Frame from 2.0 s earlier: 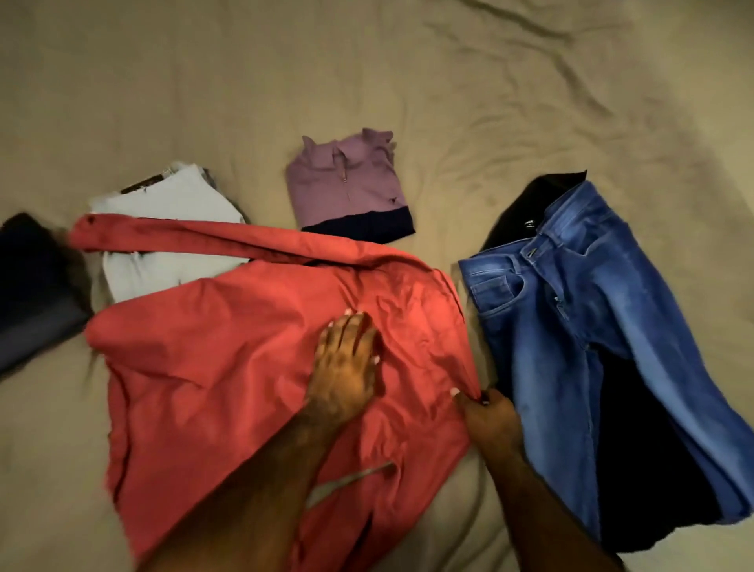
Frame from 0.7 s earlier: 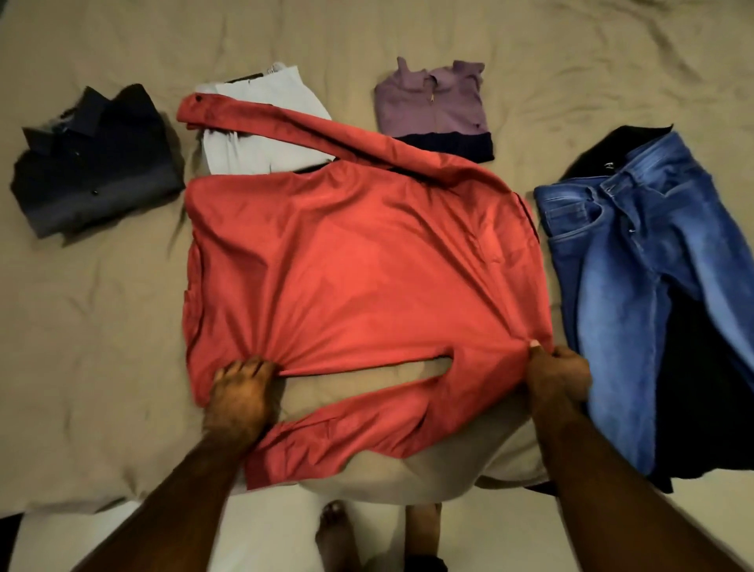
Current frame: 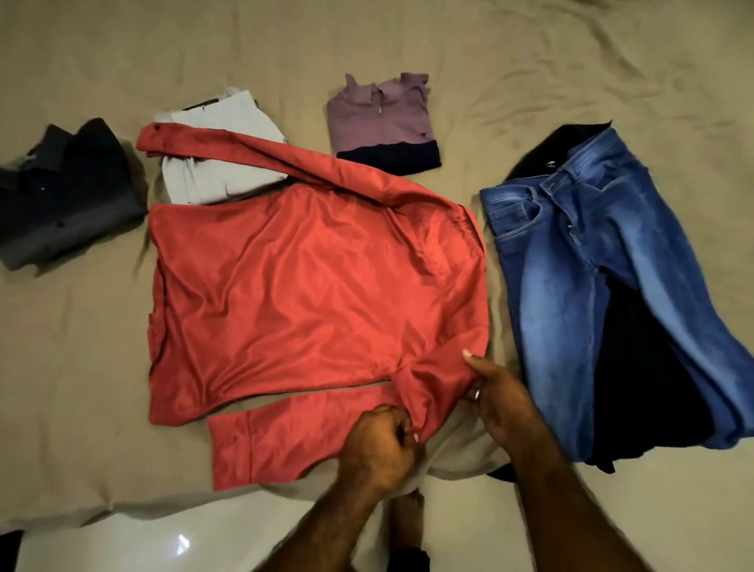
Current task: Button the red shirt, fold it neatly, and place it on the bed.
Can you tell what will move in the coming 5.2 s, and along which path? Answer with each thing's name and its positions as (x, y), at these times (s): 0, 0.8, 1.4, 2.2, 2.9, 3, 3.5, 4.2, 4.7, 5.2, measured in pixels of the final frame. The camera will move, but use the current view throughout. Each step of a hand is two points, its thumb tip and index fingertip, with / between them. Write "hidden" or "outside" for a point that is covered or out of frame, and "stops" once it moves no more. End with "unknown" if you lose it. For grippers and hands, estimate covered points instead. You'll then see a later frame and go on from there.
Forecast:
red long-sleeved shirt: (318, 295) (338, 300) (337, 303) (334, 306) (328, 270) (319, 268) (324, 284) (312, 254) (330, 254) (316, 251)
left hand: (419, 437)/(403, 438) (430, 413)/(442, 399) (422, 409)/(440, 414) (416, 371)/(430, 372) (319, 238)/(304, 227) (326, 314)/(310, 305) (306, 384)/(315, 366) (233, 319)/(214, 307) (188, 317)/(176, 320) (174, 320)/(168, 328)
right hand: (463, 357)/(452, 359) (482, 427)/(458, 416) (474, 397)/(458, 406) (450, 360)/(429, 363) (424, 227)/(423, 214) (423, 271)/(421, 258) (453, 290)/(462, 287) (429, 231)/(445, 212) (272, 296)/(283, 293) (262, 284)/(270, 283)

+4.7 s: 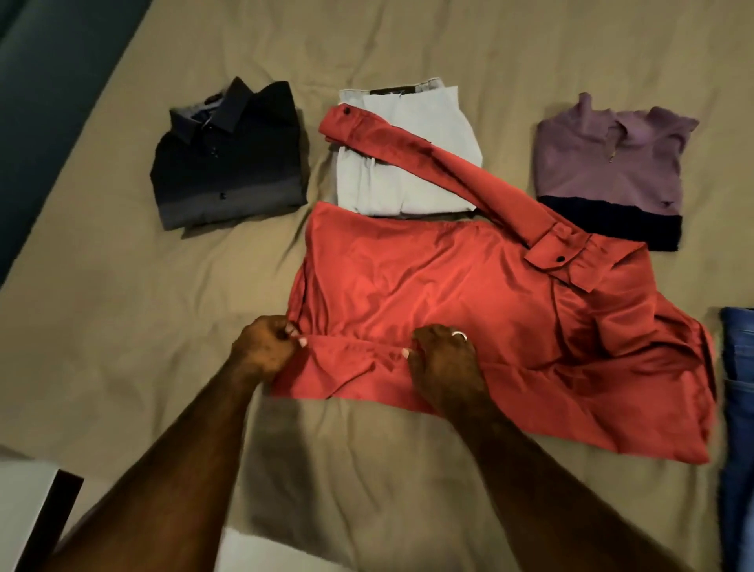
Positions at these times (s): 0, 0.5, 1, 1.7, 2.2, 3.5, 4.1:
red long-sleeved shirt: (489, 324) (476, 317) (461, 319) (470, 311) (491, 295) (496, 324) (482, 332)
left hand: (309, 344)/(297, 344) (296, 346)/(285, 348) (329, 385)/(318, 348) (533, 332)/(520, 325) (571, 249)/(575, 255) (341, 299)/(353, 276) (308, 334)/(311, 322)
right hand: (410, 356)/(419, 350) (397, 332)/(404, 330) (383, 373)/(398, 341) (627, 396)/(623, 379) (614, 378)/(598, 360) (690, 374)/(611, 360) (619, 426)/(627, 426)

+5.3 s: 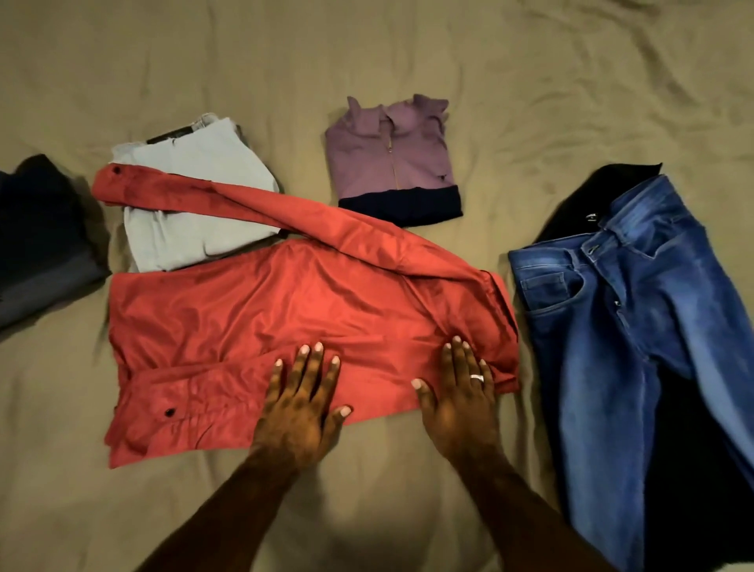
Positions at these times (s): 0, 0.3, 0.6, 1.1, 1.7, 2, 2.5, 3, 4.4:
red long-sleeved shirt: (320, 330) (341, 340) (328, 339) (290, 325) (277, 312) (280, 320) (312, 320) (312, 332) (329, 334)
left hand: (344, 406)/(329, 358) (324, 378)/(311, 353) (231, 271)/(228, 276) (183, 192)/(182, 201) (210, 255)/(209, 238) (199, 296)/(226, 296) (241, 372)/(237, 345) (125, 413)/(176, 386) (220, 422)/(229, 384)
right hand: (424, 382)/(452, 350) (410, 342)/(414, 321) (322, 276)/(326, 280) (244, 220)/(251, 228) (261, 193)/(253, 200) (284, 264)/(277, 252) (298, 346)/(303, 345) (336, 319)/(328, 342) (422, 293)/(423, 286)

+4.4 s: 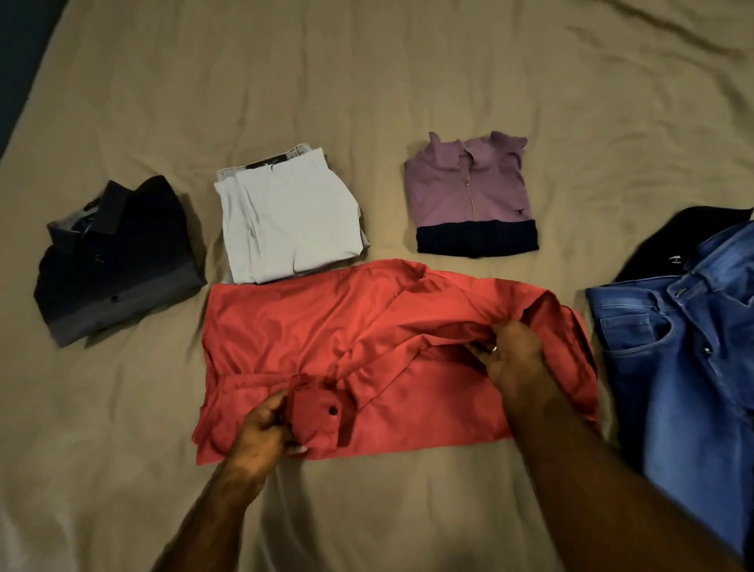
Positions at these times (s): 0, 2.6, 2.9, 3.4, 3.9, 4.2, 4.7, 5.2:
red long-sleeved shirt: (401, 360) (396, 394) (410, 409) (400, 429) (365, 517) (432, 555) (451, 423) (412, 391)
left hand: (295, 438)/(305, 401) (304, 416)/(298, 419) (304, 473)/(299, 495) (281, 568)/(286, 559) outside outside (457, 307)/(460, 294) (255, 360)/(267, 353)
right hand: (495, 325)/(492, 317) (455, 405)/(441, 392) (390, 567)/(363, 540) outside/(351, 564) (404, 498)/(403, 485) (536, 412)/(486, 447) (525, 349)/(505, 390) (508, 381)/(523, 381)

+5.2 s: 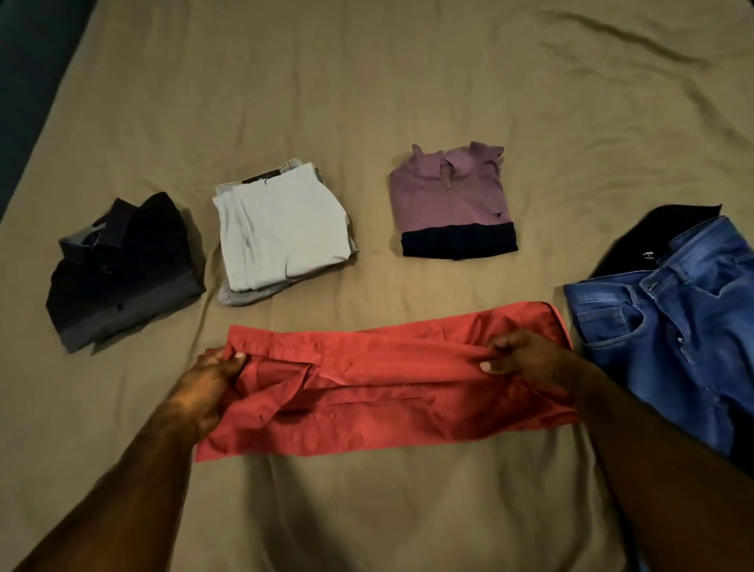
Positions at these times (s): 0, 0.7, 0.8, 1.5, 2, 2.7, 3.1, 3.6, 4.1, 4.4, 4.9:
red long-sleeved shirt: (389, 383) (380, 386) (377, 387) (380, 386) (404, 386) (383, 381) (442, 363) (439, 353) (448, 371) (468, 367) (507, 362)
left hand: (247, 357)/(258, 351) (244, 393)/(245, 391) (232, 400)/(228, 397) (322, 411)/(313, 375) (253, 400)/(214, 414) (244, 391)/(258, 386) (342, 407)/(350, 402) (324, 395)/(313, 396) (329, 395)/(340, 381) (415, 372)/(403, 374) (495, 360)/(482, 349)
right hand: (476, 371)/(491, 371) (441, 342)/(446, 338) (447, 320)/(459, 308) (452, 364)/(483, 326) (292, 386)/(299, 382) (242, 373)/(241, 376) (374, 363)/(377, 371) (425, 360)/(435, 356) (339, 353)/(347, 373) (473, 351)/(471, 339) (524, 349)/(524, 371)

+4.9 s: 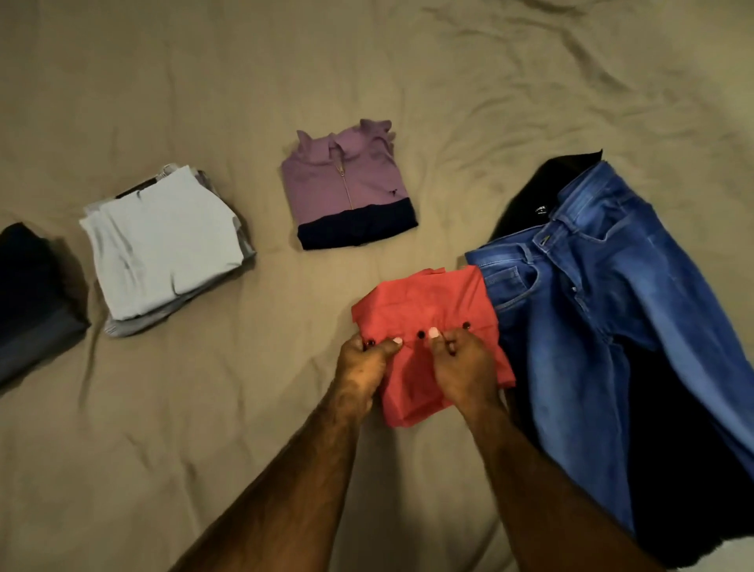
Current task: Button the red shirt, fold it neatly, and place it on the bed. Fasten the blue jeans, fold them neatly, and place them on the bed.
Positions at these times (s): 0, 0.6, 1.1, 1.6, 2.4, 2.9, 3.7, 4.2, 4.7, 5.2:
red long-sleeved shirt: (424, 340) (366, 336) (376, 365) (324, 369) outside (9, 302) (9, 302) (9, 302) (9, 302) hidden
left hand: (404, 341)/(394, 332) (386, 420)/(397, 371) (343, 365)/(330, 368) (287, 381)/(286, 365) outside outside (16, 319)/outside outside (199, 286)/(162, 242) (570, 255)/(533, 219)
right hand: (429, 325)/(436, 347) (451, 306)/(406, 321) (394, 362)/(406, 355) (334, 363)/(338, 336) outside/(1, 232) outside/(1, 270) (28, 309)/(37, 274) outside (275, 231)/(290, 166) (638, 252)/(652, 216)

